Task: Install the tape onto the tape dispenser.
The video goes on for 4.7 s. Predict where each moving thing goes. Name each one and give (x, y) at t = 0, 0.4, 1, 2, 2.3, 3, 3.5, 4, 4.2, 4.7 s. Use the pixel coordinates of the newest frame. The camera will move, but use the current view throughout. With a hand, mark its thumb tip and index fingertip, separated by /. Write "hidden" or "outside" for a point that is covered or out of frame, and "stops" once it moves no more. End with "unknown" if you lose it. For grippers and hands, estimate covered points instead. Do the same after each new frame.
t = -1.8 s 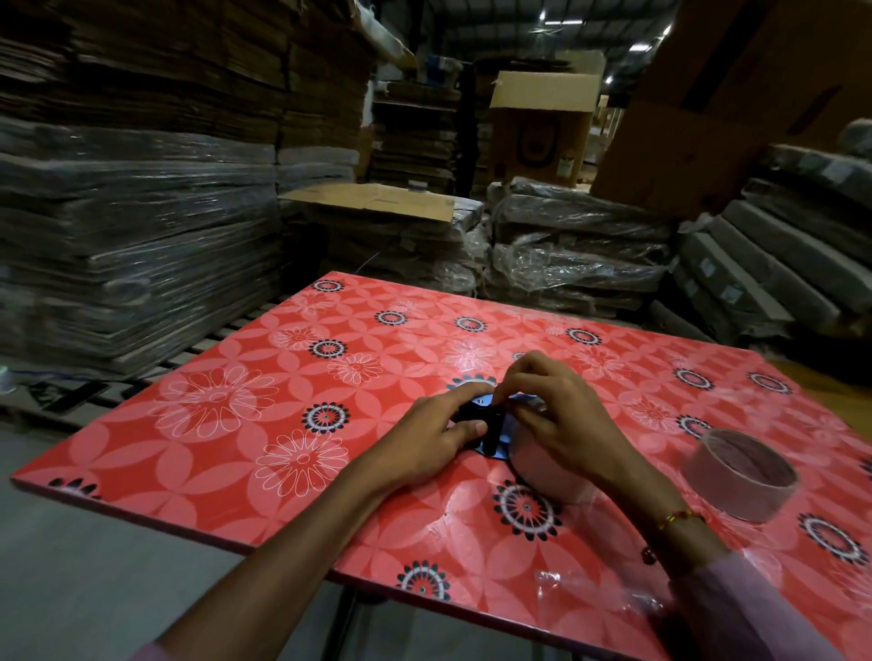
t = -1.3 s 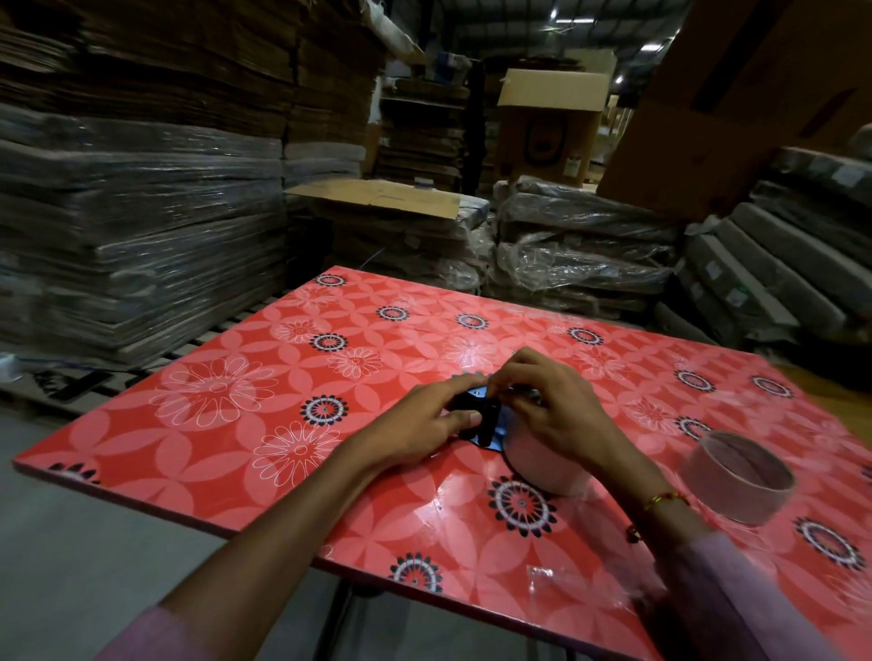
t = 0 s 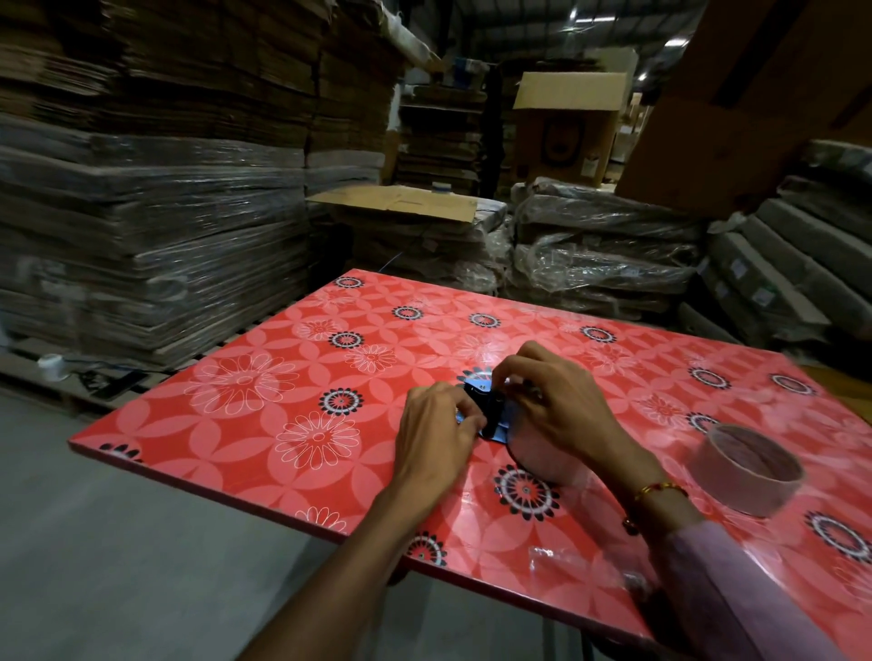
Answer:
blue tape dispenser with clear tape roll: (518, 429) (518, 426) (520, 424) (519, 431) (522, 434) (530, 438) stops
left hand: (478, 416)/(480, 421) (478, 416)/(480, 420) (480, 404)/(479, 412) (487, 423)/(482, 425) (495, 429)/(486, 429) (494, 437)/(483, 439) (499, 419)/(494, 432) (495, 425)/(483, 443) (501, 429)/(496, 444) (500, 433)/(480, 446)
right hand: (508, 390)/(495, 385) (504, 382)/(491, 379) (511, 398)/(502, 373) (513, 402)/(505, 397) (526, 410)/(506, 395) (533, 394)/(497, 394) (522, 412)/(501, 396) (518, 404)/(505, 390) (517, 404)/(504, 393) (516, 395)/(503, 394)

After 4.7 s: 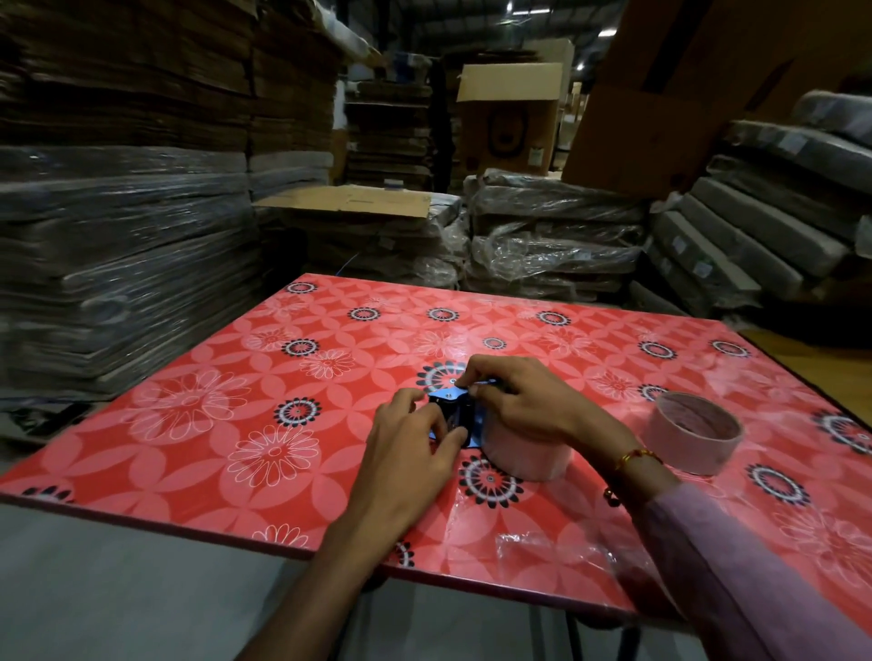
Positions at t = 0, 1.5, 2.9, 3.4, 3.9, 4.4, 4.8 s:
blue tape dispenser with clear tape roll: (490, 432) (477, 425) (475, 426) stops
left hand: (461, 426)/(443, 441) (433, 422)/(423, 426) (428, 431)/(415, 436) (414, 433)/(403, 438) (434, 434)/(418, 426) (418, 404)/(412, 416) (422, 416)/(414, 425)
right hand: (475, 385)/(461, 387) (469, 390)/(448, 380) (462, 394)/(447, 384) (464, 388)/(445, 375) (467, 395)/(443, 382) stops

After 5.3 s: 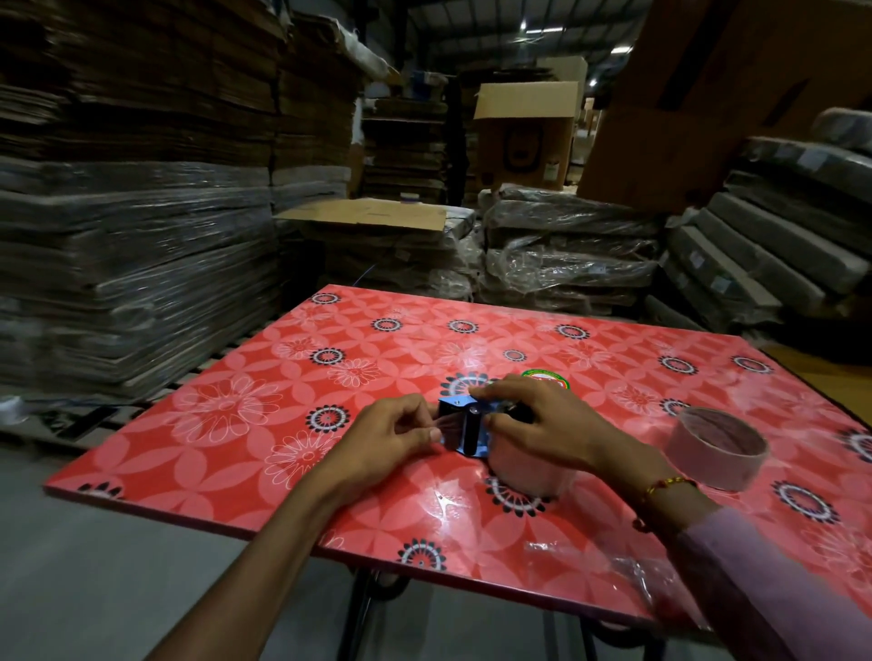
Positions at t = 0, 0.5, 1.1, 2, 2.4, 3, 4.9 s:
left hand: (441, 437)/(433, 441) (436, 433)/(427, 431) (435, 444)/(429, 444) (436, 444)/(429, 452) (428, 435)/(421, 441) (429, 432)/(428, 440) (465, 250)/(477, 248)
right hand: (491, 418)/(470, 396) (497, 424)/(471, 396) (493, 423)/(471, 395) (489, 416)/(476, 398) (486, 409)/(476, 401) (532, 415)/(475, 396) unknown

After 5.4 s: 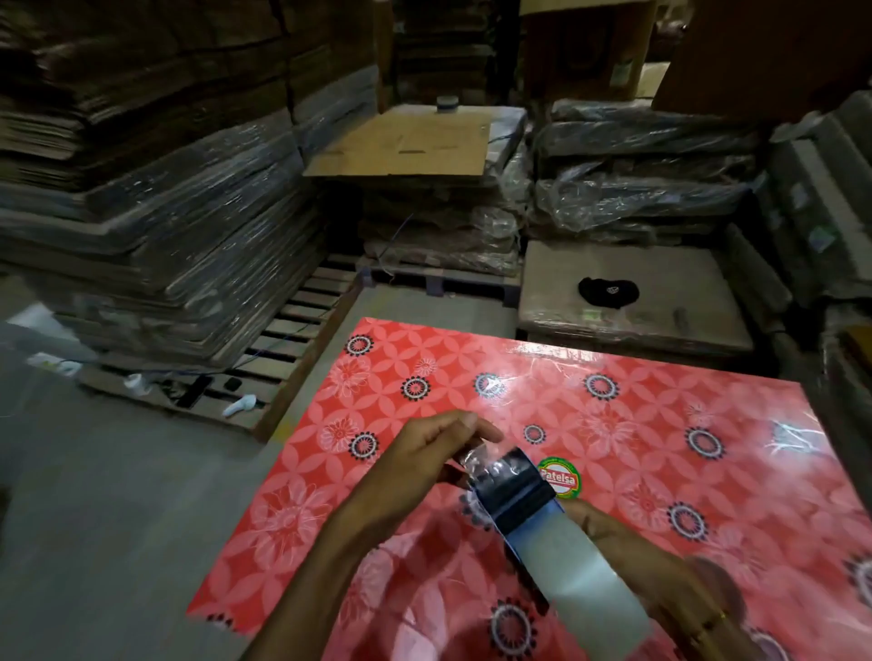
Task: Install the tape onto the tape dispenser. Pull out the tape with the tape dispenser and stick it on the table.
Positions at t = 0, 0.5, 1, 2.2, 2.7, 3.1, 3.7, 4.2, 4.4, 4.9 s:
blue tape dispenser with clear tape roll: hidden (582, 543) (590, 558) (572, 575) (613, 633) outside outside outside stops
left hand: (477, 415)/(503, 440) (536, 440)/(539, 458) (557, 450)/(556, 469) (549, 513)/(534, 525) (591, 558)/(581, 574) outside outside outside outside outside

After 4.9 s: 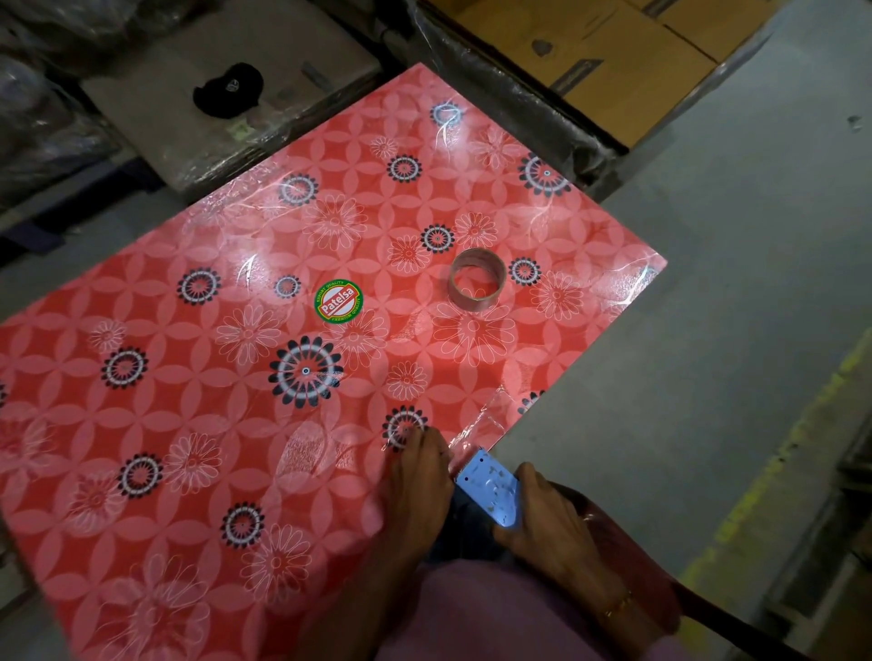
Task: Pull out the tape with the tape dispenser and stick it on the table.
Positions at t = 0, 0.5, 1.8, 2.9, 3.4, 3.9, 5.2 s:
blue tape dispenser with clear tape roll: (490, 488) (491, 489) (493, 489) (502, 500) (509, 508) (507, 501) (498, 495)
left hand: (437, 464)/(443, 457) (462, 450)/(427, 402) (470, 448)/(435, 395) (448, 429)/(435, 391) (449, 429)/(436, 392) (487, 483)/(444, 411) (479, 472)/(444, 412)
right hand: (489, 521)/(514, 493) (483, 520)/(510, 492) (487, 528)/(511, 495) (492, 535)/(521, 508) (501, 544)/(526, 507) (499, 544)/(524, 505) (496, 536)/(522, 496)

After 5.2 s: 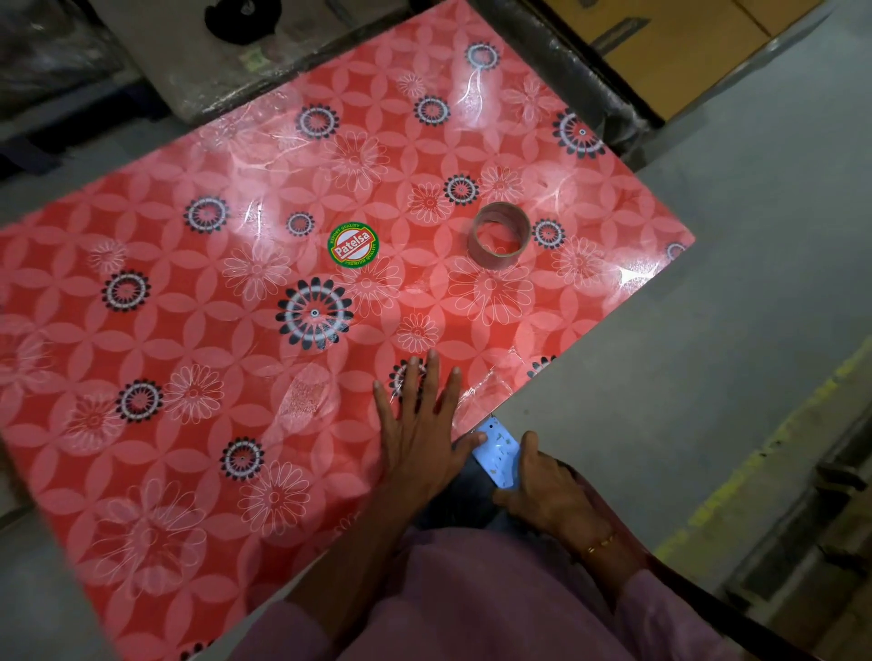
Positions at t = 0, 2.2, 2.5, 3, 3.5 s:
blue tape dispenser with clear tape roll: (499, 454) (504, 388) (466, 327) (447, 301) (389, 260)
left hand: (482, 430)/(452, 368) (421, 352)/(424, 353) (389, 319)/(387, 317) (379, 337)/(365, 328) (317, 291)/(321, 289)
right hand: (493, 492)/(522, 457) (491, 353)/(479, 369) (475, 296)/(463, 318) (444, 268)/(438, 279) (383, 229)/(383, 244)

